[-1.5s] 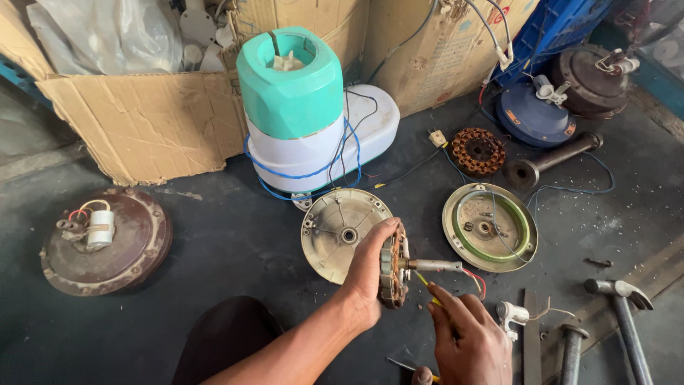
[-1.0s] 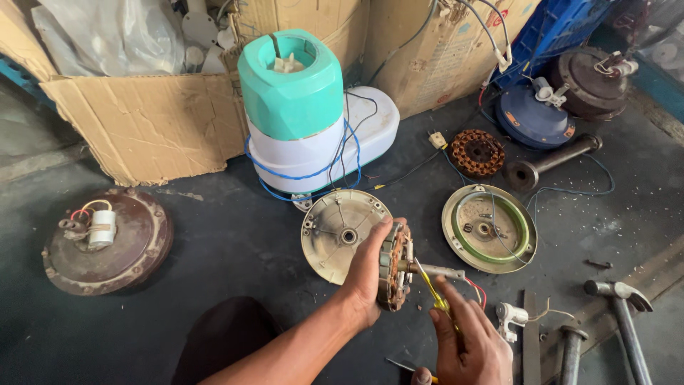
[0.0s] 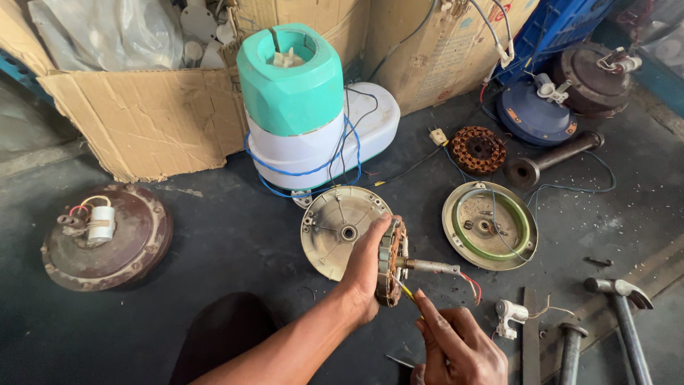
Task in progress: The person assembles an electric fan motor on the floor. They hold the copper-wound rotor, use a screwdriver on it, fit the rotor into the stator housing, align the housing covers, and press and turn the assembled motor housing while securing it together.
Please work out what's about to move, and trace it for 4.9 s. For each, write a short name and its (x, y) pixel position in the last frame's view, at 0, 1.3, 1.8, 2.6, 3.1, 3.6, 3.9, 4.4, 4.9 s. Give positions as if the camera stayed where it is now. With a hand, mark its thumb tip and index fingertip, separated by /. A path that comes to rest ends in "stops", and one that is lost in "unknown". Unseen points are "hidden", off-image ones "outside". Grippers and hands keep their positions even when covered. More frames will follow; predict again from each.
yellow screwdriver: (411, 296) (417, 314) (420, 300) (415, 309) (419, 301) (416, 301) (423, 295) (427, 291) (419, 299)
left hand: (383, 214)/(401, 222) (397, 223)/(410, 238) (392, 220)/(402, 243) (380, 215)/(402, 234) (381, 220)/(403, 240) (379, 217)/(403, 235) (381, 219)/(403, 241) (378, 214)/(401, 233) (371, 215)/(397, 233)
right hand: (423, 325)/(421, 296) (439, 315)/(416, 312) (425, 312)/(423, 293) (413, 321)/(416, 292) (424, 324)/(424, 296) (413, 320)/(422, 295) (426, 311)/(428, 288) (430, 313)/(432, 286) (418, 312)/(420, 286)

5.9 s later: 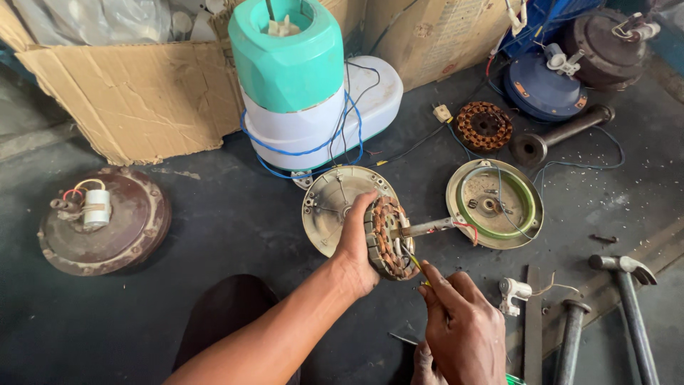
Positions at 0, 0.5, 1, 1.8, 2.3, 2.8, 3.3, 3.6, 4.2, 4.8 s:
copper-wound rotor with shaft and wires: (392, 237) (392, 240) (390, 242) (393, 240) (395, 245) (395, 246) (399, 251) (411, 264) (477, 273) (454, 287)
yellow screwdriver: (421, 273) (423, 277) (427, 269) (438, 288) (423, 305) (413, 312) (429, 302) (475, 290) (509, 283) (498, 306)
left hand: (371, 194)/(396, 211) (372, 194)/(398, 210) (374, 191)/(402, 213) (374, 192)/(405, 210) (379, 199)/(404, 216) (379, 199)/(402, 220) (386, 206)/(401, 227) (403, 220)/(416, 240) (409, 227)/(410, 233) (410, 229)/(411, 237)
right hand: (422, 288)/(423, 262) (419, 284)/(424, 261) (427, 279)/(422, 254) (431, 290)/(433, 283) (414, 305)/(407, 245) (410, 315)/(411, 252) (410, 303)/(410, 265) (442, 276)/(436, 268) (483, 277)/(494, 268) (471, 302)/(480, 283)

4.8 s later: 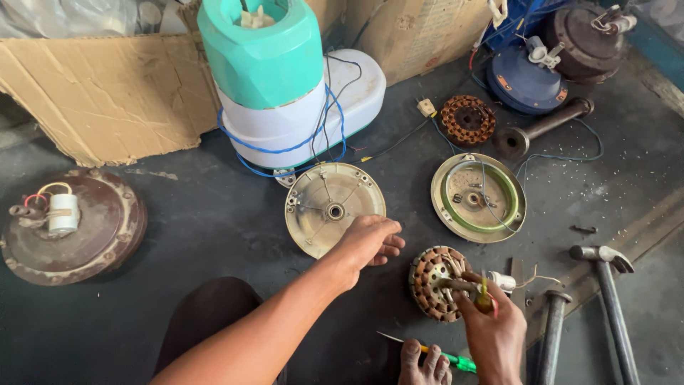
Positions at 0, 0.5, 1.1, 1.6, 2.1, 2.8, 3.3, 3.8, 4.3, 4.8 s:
yellow screwdriver: (484, 298) (522, 313) (525, 251) (468, 221) (493, 213) (519, 242) (532, 254) (531, 253) (526, 255) (509, 265)
small dark metal spring: (457, 198) (457, 198) (457, 198) (466, 203) (473, 207) (487, 235) (489, 244) (495, 249) (493, 255) (460, 240)
left hand: (396, 225)/(398, 233) (398, 227)/(400, 233) (405, 234)/(407, 243) (400, 233)/(404, 238) (399, 228)/(401, 233) (485, 249)/(482, 238) (480, 252)/(488, 238) (486, 259)/(493, 244) (486, 257)/(489, 247) (459, 240)/(458, 230)
right hand: (458, 294)/(466, 276) (530, 302)/(529, 289) (506, 244)/(492, 223) (452, 224)/(457, 219) (476, 216)/(473, 223) (495, 246)/(488, 246) (517, 260)/(499, 254) (515, 261)/(502, 253) (504, 261)/(498, 265) (490, 270)/(485, 276)

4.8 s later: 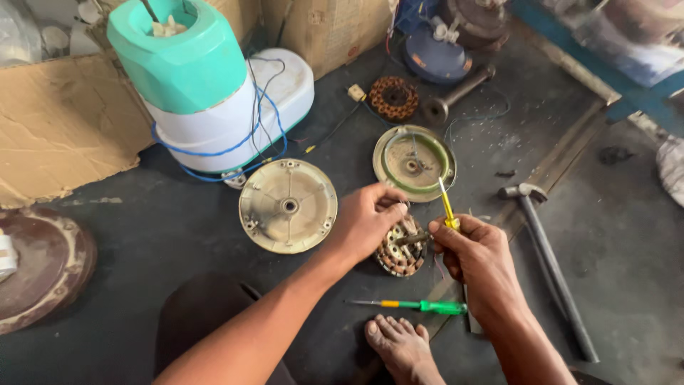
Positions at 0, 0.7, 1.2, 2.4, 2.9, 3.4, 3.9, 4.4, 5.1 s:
copper-wound rotor with shaft and wires: (401, 246) (401, 246) (401, 246) (396, 249) (368, 217) (382, 245) (376, 235) stops
yellow screwdriver: (450, 216) (500, 279) (432, 304) (439, 304) (416, 290) (428, 270) (407, 274) (401, 272) (392, 272)
small dark metal spring: (405, 203) (400, 173) (397, 155) stops
left hand: (405, 205)/(405, 197) (370, 192)/(367, 174) (349, 193)/(350, 175) (407, 267)/(408, 250) (354, 184)/(357, 187) (349, 204)/(359, 213) (338, 202)/(346, 211) stops
right hand: (436, 224)/(433, 231) (481, 275)/(483, 263) (451, 312)/(447, 276) (438, 313)/(445, 313) (405, 296)/(418, 288) (419, 280)/(427, 269) (400, 281)/(402, 260) (394, 277)/(396, 257) (399, 268)/(383, 273)

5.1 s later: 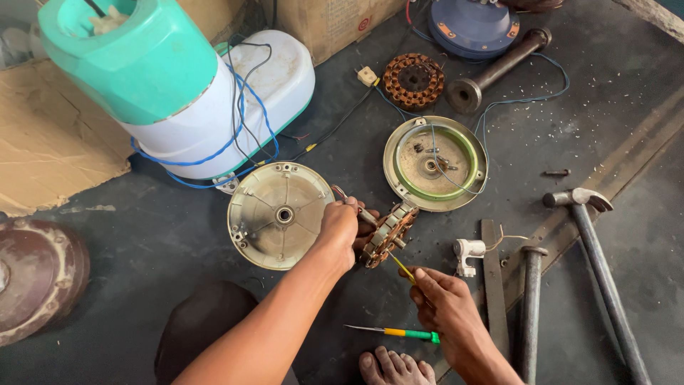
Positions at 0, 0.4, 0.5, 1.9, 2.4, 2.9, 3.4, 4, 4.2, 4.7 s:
copper-wound rotor with shaft and wires: (390, 234) (391, 234) (390, 234) (389, 227) (388, 232) (426, 267) (433, 282) (430, 273) stops
yellow screwdriver: (410, 277) (409, 274) (408, 275) (397, 270) (398, 288) (457, 298) hidden hidden hidden (452, 316)
left hand: (350, 198)/(361, 206) (351, 198)/(362, 206) (351, 198)/(363, 206) (369, 209)/(368, 207) (363, 206)/(366, 202) (416, 219)/(417, 222) (442, 255)/(442, 244) (427, 236)/(429, 230) (427, 231)/(430, 227) (399, 229)/(388, 231)
right hand: (419, 273)/(401, 277) (413, 279)/(415, 272) (409, 281)/(415, 274) (405, 289)/(401, 266) (417, 302)/(401, 281) (439, 301)/(452, 272) (448, 304)/(454, 282) (455, 300)/(443, 271) (471, 284)/(454, 268) (449, 286)/(443, 271)

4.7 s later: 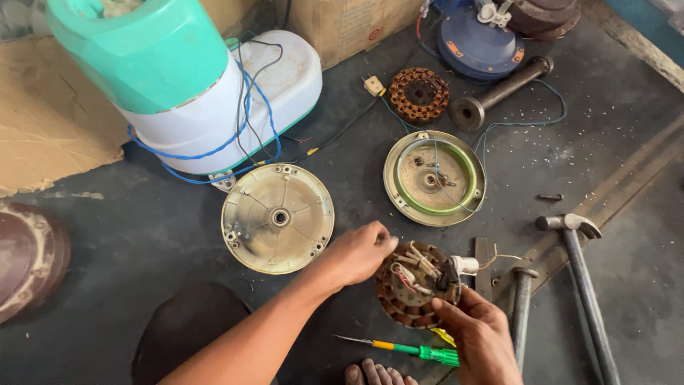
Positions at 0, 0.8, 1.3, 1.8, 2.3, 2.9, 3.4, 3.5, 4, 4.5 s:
copper-wound rotor with shaft and wires: (417, 284) (405, 251) (403, 251) (404, 258) (401, 251) (404, 257) (406, 260) (407, 260) (402, 253) (402, 252)
left hand: (392, 240)/(380, 240) (388, 195)/(390, 218) (395, 201)/(395, 222) (397, 208)/(393, 229) (400, 203)/(386, 228) (409, 209)/(392, 230) (416, 215)/(397, 233) (415, 214)/(398, 232) (411, 209)/(391, 229) (421, 228)/(392, 233)
right hand: (437, 301)/(432, 285) (451, 265)/(440, 245) (432, 259)/(455, 225) (417, 278)/(432, 248) (428, 299)/(424, 247) (428, 249)/(420, 253) (416, 259)/(415, 254) (417, 259)/(416, 254) (432, 250)/(417, 257) (427, 264)/(421, 282)

